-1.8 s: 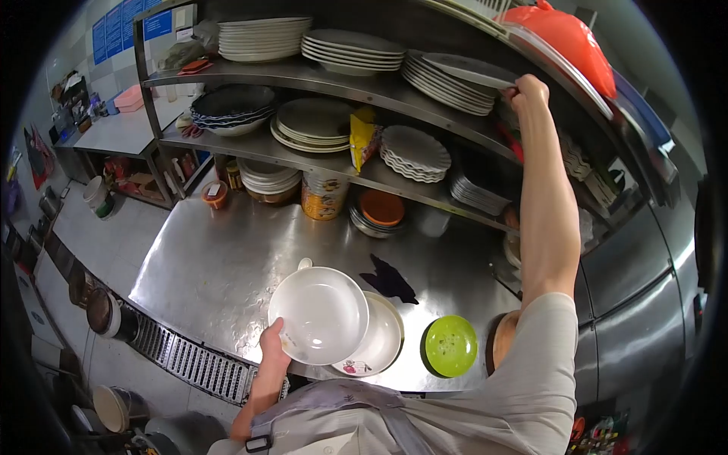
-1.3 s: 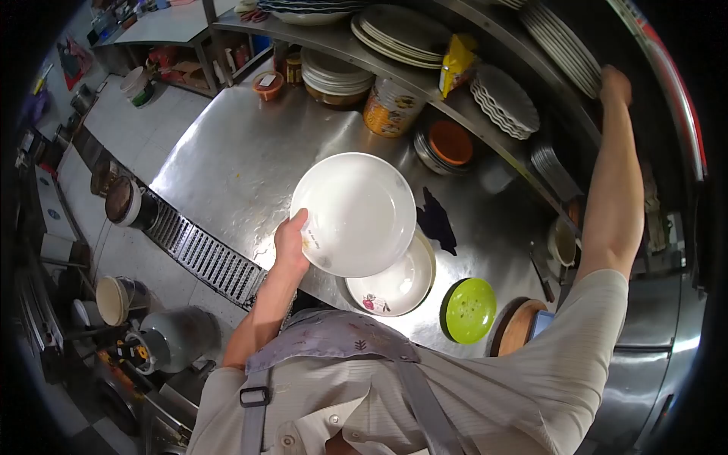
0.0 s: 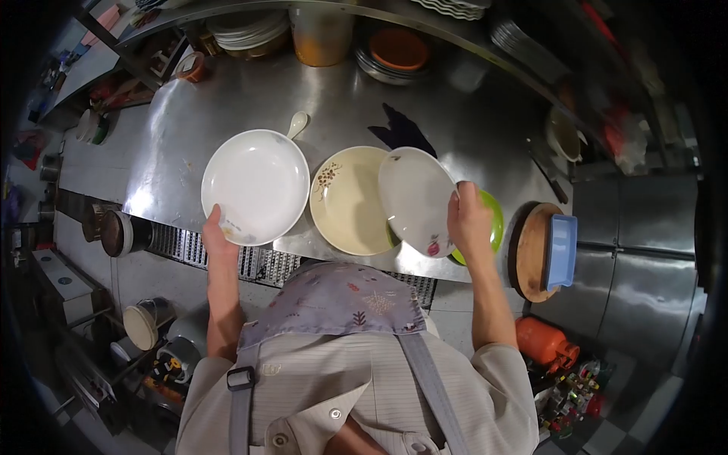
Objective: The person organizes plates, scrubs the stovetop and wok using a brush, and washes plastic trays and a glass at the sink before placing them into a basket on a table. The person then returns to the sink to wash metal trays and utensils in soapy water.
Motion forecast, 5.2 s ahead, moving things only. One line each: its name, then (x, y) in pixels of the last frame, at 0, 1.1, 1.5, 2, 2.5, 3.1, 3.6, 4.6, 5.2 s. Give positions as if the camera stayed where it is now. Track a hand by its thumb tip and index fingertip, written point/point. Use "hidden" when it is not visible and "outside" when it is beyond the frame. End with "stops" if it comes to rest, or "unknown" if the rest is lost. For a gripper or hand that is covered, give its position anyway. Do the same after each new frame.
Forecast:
deep white plate with pale motif: (256, 187) (286, 186) (268, 191) (293, 135) (360, 96) hidden hidden hidden hidden
left hand: (217, 205)/(227, 196) (240, 203)/(252, 192) (222, 216)/(233, 202) (224, 153)/(245, 141) (269, 101)/(295, 91) (188, 83)/(238, 53) (233, 184)/(249, 178) (238, 195)/(250, 193) (308, 211)/(306, 210)

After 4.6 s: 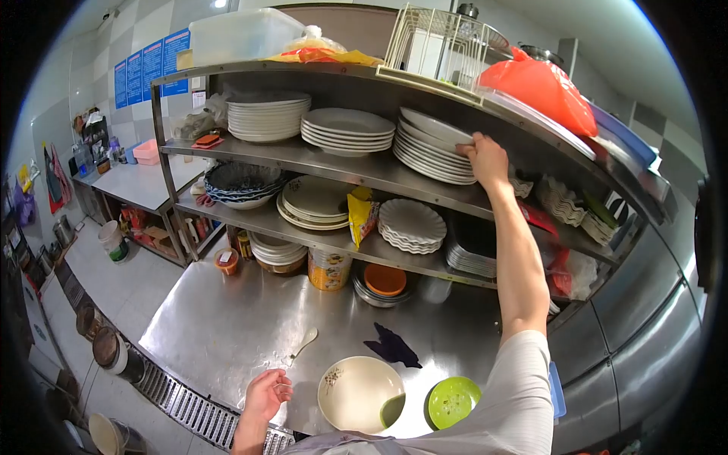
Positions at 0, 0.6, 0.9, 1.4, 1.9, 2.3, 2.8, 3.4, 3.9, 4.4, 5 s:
cream plate with green patch: (361, 395) (361, 395) (365, 394) (303, 355) (273, 327) (247, 281) (232, 273) (262, 227) (301, 209) (301, 211) hidden
small stack of cream plates: (316, 198) (316, 198) (316, 198) (316, 198) (316, 198) (316, 198) (307, 194) (306, 183) (311, 184) (318, 202) (318, 202)
left hand: (273, 373)/(282, 374) (316, 398)/(313, 398) (333, 400)/(336, 398) (264, 357)/(278, 356) (235, 341)/(242, 333) (207, 299)/(216, 289) (197, 289)/(204, 279) (233, 229)/(244, 227) (287, 197)/(288, 206) (287, 210)/(281, 215) (325, 254)/(320, 254)
right hand: (467, 146)/(473, 144) (394, 364)/(404, 357) (400, 402)/(407, 396) (346, 360)/(343, 358) (320, 332)/(315, 326) (319, 220)/(319, 212) (311, 211)/(313, 213) (317, 191)/(319, 183) (315, 201)/(315, 194) (302, 221)/(306, 215) (469, 389)/(474, 387)

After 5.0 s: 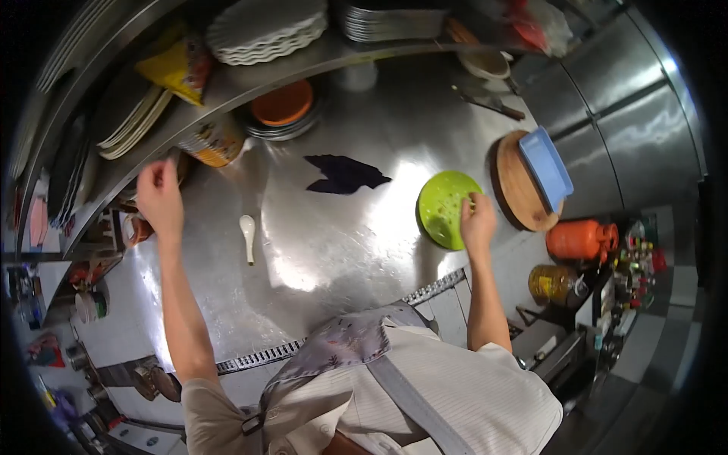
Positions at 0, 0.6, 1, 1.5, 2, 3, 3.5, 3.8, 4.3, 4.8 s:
green plate: (449, 209) (482, 183) (593, 76) hidden hidden hidden hidden hidden hidden hidden
left hand: (168, 161)/(164, 165) (379, 263)/(375, 258) (383, 251)/(378, 247) (375, 272)/(370, 271) (408, 265)/(403, 262) (552, 297)/(549, 290) (576, 292)/(573, 291) (586, 334)/(576, 333) (575, 358)/(570, 358) (566, 365)/(564, 362)
right hand: (466, 201)/(470, 195) (511, 202)/(512, 199) (606, 120)/(604, 118) unknown

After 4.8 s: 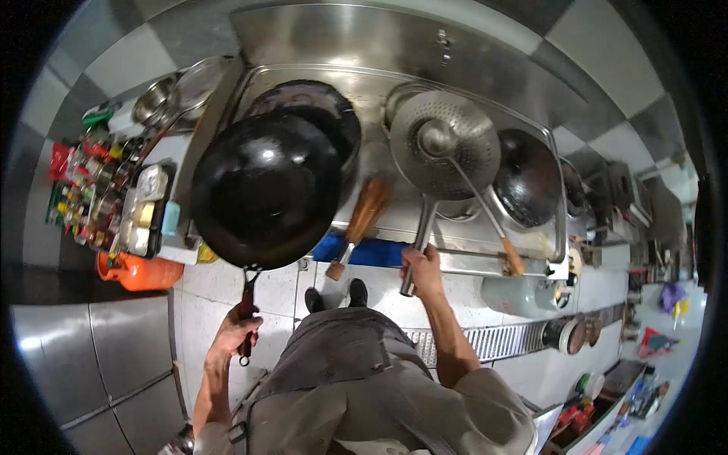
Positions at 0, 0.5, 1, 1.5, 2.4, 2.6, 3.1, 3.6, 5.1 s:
black wok with long handle: (267, 191) (246, 220) (269, 191) (268, 190) (264, 191) (263, 190) (263, 183) (287, 123) (303, 118)
perforated steel skimmer: (445, 147) (268, 153) (252, 195) (260, 192) (254, 195) (254, 195) (255, 187) (275, 120) (306, 112)
steel ladle with wooden handle: (468, 184) (297, 179) (304, 216) (318, 196) (293, 201) (292, 218) (263, 231) (284, 153) (276, 163)
round wire stand: (457, 208) (457, 208) (457, 208) (450, 184) (250, 196) (251, 188) (251, 173) (271, 112) (298, 118)
bamboo wok brush: (359, 225) (359, 225) (359, 225) (359, 225) (359, 225) (359, 225) (357, 224) (359, 227) (571, 239)
left hand: (261, 322)/(258, 311) (263, 321)/(259, 311) (259, 321)/(260, 311) (263, 320)/(261, 309) (266, 320)/(263, 310) (266, 316)/(264, 309) (266, 308)/(263, 293) (268, 216)/(268, 213) (310, 345)/(305, 338)
right hand: (408, 249)/(412, 253) (294, 285)/(304, 282) (355, 297)/(357, 300) (438, 214)/(443, 213) (319, 223)/(321, 191) (340, 247)/(358, 242) (349, 241)/(349, 247) (362, 253)/(346, 235) (569, 244)/(578, 239)

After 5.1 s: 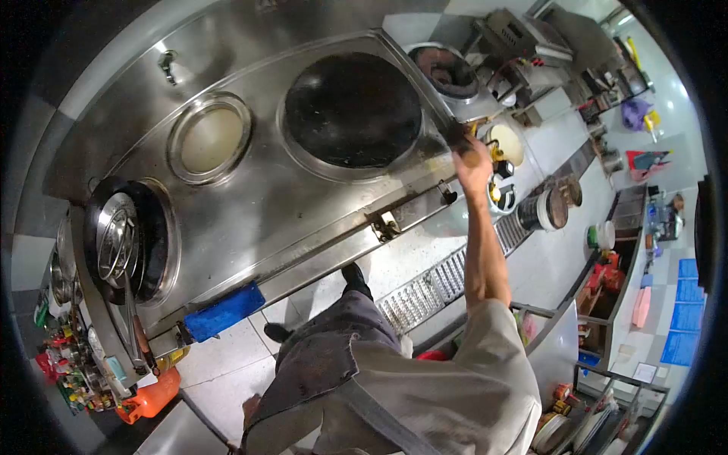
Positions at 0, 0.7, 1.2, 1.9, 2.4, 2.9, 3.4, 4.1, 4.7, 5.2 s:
bamboo wok brush: (461, 140) (434, 112) (446, 67) (434, 92) (375, 37) (447, 120) (465, 149) (374, 191) (442, 144) (448, 135)
left hand: (265, 394)/(259, 389) (289, 363)/(289, 365) (297, 353)/(300, 355) (355, 301)/(358, 305) (357, 315)/(361, 319) (349, 301)/(351, 308) (301, 330)/(303, 331) (319, 350)/(322, 349) (337, 354)/(339, 354) (354, 374)/(357, 373)
right hand: (453, 153)/(463, 140) (446, 120)/(449, 105) (456, 51)/(454, 46) (451, 72)/(448, 61) (395, 24)/(390, 15) (464, 107)/(460, 93) (476, 156)/(481, 140) (385, 199)/(391, 186) (459, 149)/(457, 139) (451, 147)/(450, 132)

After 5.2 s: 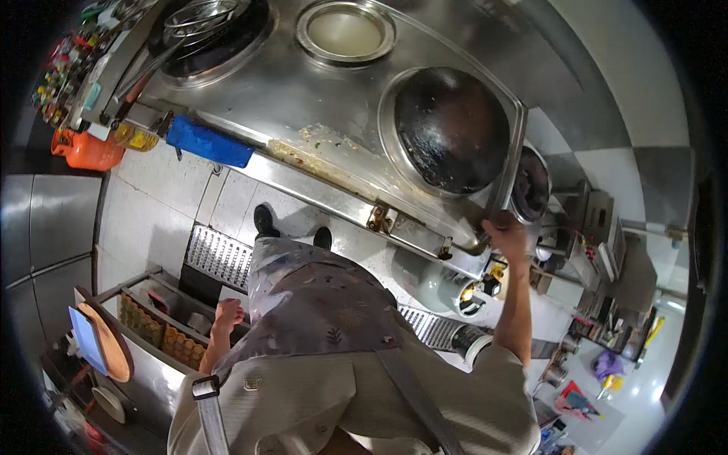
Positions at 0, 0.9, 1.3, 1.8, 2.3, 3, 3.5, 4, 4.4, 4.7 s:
bamboo wok brush: (487, 220) (320, 122) (232, 70) (219, 106) (229, 100) (194, 70) (219, 77) (245, 64) outside outside
blue cloth: (209, 142) (197, 139) (200, 140) (186, 138) (121, 170) (68, 121) (95, 105) stops
left hand: (236, 294)/(239, 297) (221, 156)/(229, 145) (221, 155)/(227, 147) (202, 157)/(202, 152) (108, 176)/(108, 176) (54, 109)/(55, 113) (88, 89)/(88, 97) (106, 90)/(104, 91) (99, 139)/(97, 142) (113, 205)/(114, 212)
right hand: (487, 223)/(496, 215) (308, 128)/(323, 114) (223, 79)/(235, 74) (208, 109)/(221, 103) (221, 103)/(235, 97) (198, 64)/(202, 58) (223, 73)/(232, 63) (246, 62)/(255, 55) outside outside

